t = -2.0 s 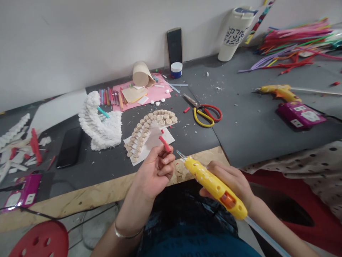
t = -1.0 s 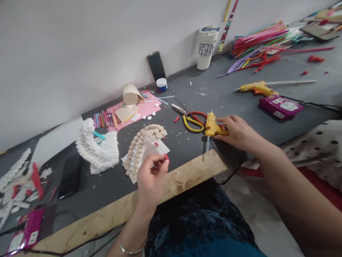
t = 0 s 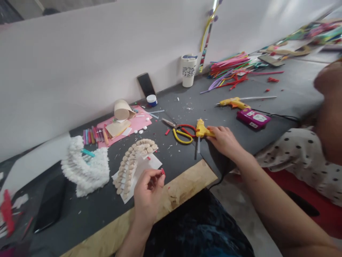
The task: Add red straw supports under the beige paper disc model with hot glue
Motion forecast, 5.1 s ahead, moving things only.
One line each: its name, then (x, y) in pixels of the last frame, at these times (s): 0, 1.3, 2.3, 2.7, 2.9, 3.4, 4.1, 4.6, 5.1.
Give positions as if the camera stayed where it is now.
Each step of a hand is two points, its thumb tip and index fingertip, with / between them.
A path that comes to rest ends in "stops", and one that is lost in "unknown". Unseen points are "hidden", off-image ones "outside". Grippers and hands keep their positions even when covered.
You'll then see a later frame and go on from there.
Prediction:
short red straw piece: (162, 172) (173, 150) (168, 156) (163, 181) (163, 184) (163, 187) (163, 189) (167, 197) (167, 183)
beige paper disc model on white base: (135, 166) (142, 162) (137, 185) (141, 196) (145, 198) (146, 203) stops
left hand: (163, 174)/(163, 175) (142, 166)/(129, 147) (141, 176)/(144, 169) (145, 189)/(149, 172) (146, 192)/(149, 175) (146, 198)/(148, 174) (149, 199)/(150, 175) (146, 202)/(148, 175) unknown
right hand: (209, 135)/(207, 129) (173, 148)/(174, 149) (168, 153)/(168, 153) (161, 179)/(159, 177) (161, 181)/(159, 178) (162, 185)/(158, 180) (161, 188)/(159, 182) (166, 194)/(165, 189) (165, 184)/(180, 176)

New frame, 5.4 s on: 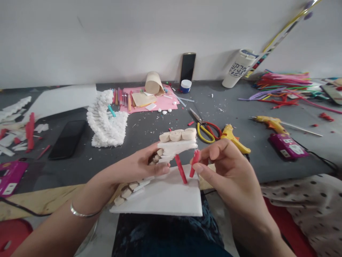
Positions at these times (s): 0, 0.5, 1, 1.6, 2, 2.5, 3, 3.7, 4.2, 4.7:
short red straw piece: (194, 163) (187, 161) (184, 161) (185, 157) (185, 157) (182, 150) (178, 142) (180, 144) (178, 144) (176, 144)
beige paper disc model on white base: (164, 174) (162, 171) (161, 170) (160, 167) (159, 167) (158, 160) (154, 156) stops
left hand: (171, 169)/(173, 152) (172, 164)/(175, 143) (169, 165)/(170, 156) (166, 163)/(156, 163) (165, 163)/(161, 160) (170, 156)/(167, 147) (167, 150)/(164, 139) (168, 151)/(163, 144) stops
right hand: (194, 163)/(212, 161) (188, 162)/(203, 159) (185, 161)/(196, 157) (187, 158)/(201, 154) (187, 158)/(200, 153) (184, 152)/(192, 149) (181, 148)/(183, 146) (181, 149)/(186, 151) (180, 149)/(185, 150) (179, 150)/(182, 150)

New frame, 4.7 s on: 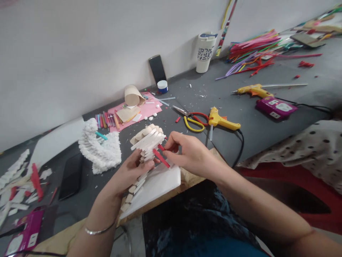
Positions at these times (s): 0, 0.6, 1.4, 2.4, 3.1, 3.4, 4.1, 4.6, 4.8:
left hand: (155, 160)/(153, 153) (156, 160)/(154, 155) (153, 155)/(153, 154) (151, 152)/(151, 153) (153, 151)/(151, 147) (156, 153)/(155, 153) (154, 153)/(154, 149) stops
right hand: (166, 154)/(169, 153) (166, 154)/(170, 153) (175, 146)/(174, 157) (173, 146)/(170, 154) (174, 145)/(173, 159) (172, 144)/(172, 147) (163, 150)/(162, 151) stops

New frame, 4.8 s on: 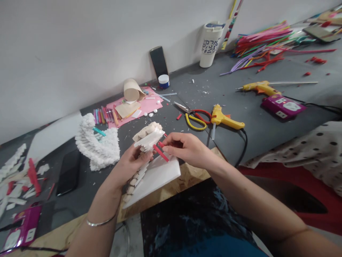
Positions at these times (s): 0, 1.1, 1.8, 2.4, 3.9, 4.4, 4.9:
short red straw piece: (161, 145) (185, 135) (192, 132) (191, 140) (178, 165) (170, 168) (170, 165)
beige paper disc model on white base: (149, 164) (155, 147) (157, 147) (151, 148) stops
red and yellow handled scissors: (194, 117) (194, 117) (194, 117) (194, 117) (191, 117) (191, 101) (227, 152)
left hand: (152, 151)/(152, 147) (156, 145)/(151, 128) (154, 149)/(160, 131) (149, 150)/(149, 131) (177, 168)/(179, 168) (175, 169)/(171, 169) (170, 167)/(171, 167)
right hand: (164, 149)/(163, 150) (185, 133)/(183, 135) (192, 130)/(188, 132) (191, 139)/(190, 140) (195, 120)/(197, 116) (190, 106)/(191, 96) (210, 181)/(213, 152)

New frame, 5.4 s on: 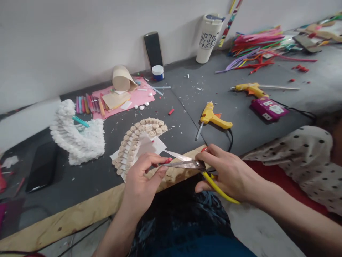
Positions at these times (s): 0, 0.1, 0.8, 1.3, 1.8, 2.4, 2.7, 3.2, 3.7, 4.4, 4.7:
short red straw piece: (167, 161) (169, 161) (164, 159) (170, 161) (171, 161) (173, 160) (175, 162) (178, 162) (185, 157) stops
red and yellow handled scissors: (203, 169) (203, 169) (203, 169) (202, 170) (203, 171) (206, 171) (207, 171) (211, 172) (219, 167) stops
left hand: (165, 164)/(169, 162) (166, 165)/(170, 162) (165, 163)/(165, 159) (170, 164)/(171, 162) (170, 164)/(171, 164) (172, 165)/(174, 164) (173, 165)/(176, 165) (178, 165)/(180, 165) (183, 160)/(185, 163) (185, 158)/(187, 161) (184, 160)/(189, 160)
right hand: (193, 189)/(197, 164) (192, 189)/(196, 164) (190, 186)/(194, 166) (188, 188)/(193, 167) (190, 192)/(193, 168) (192, 193)/(197, 170) (194, 193)/(199, 170) (196, 188)/(202, 171) (202, 178)/(211, 171) (201, 177)/(211, 171) (199, 182)/(210, 169)

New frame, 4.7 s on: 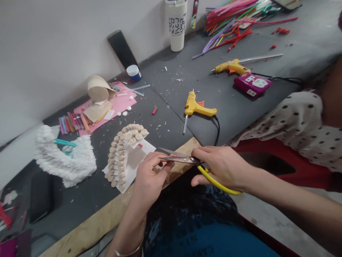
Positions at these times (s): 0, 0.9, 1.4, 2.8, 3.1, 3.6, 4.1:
short red straw piece: (171, 157) (171, 157) (157, 169) (161, 178) (160, 170) (155, 167) (161, 141)
red and yellow handled scissors: (199, 163) (204, 146) (177, 106) (156, 100) stops
left hand: (171, 161)/(175, 161) (171, 160)/(172, 159) (159, 167)/(158, 166) (160, 174)/(160, 178) (159, 169)/(160, 173) (156, 166)/(157, 170) (127, 160)/(108, 147)
right hand: (187, 182)/(200, 164) (191, 154)/(202, 149) (178, 108)/(174, 103) (158, 103)/(155, 102) (160, 166)/(156, 163) (155, 171)/(153, 166) (159, 145)/(161, 139)

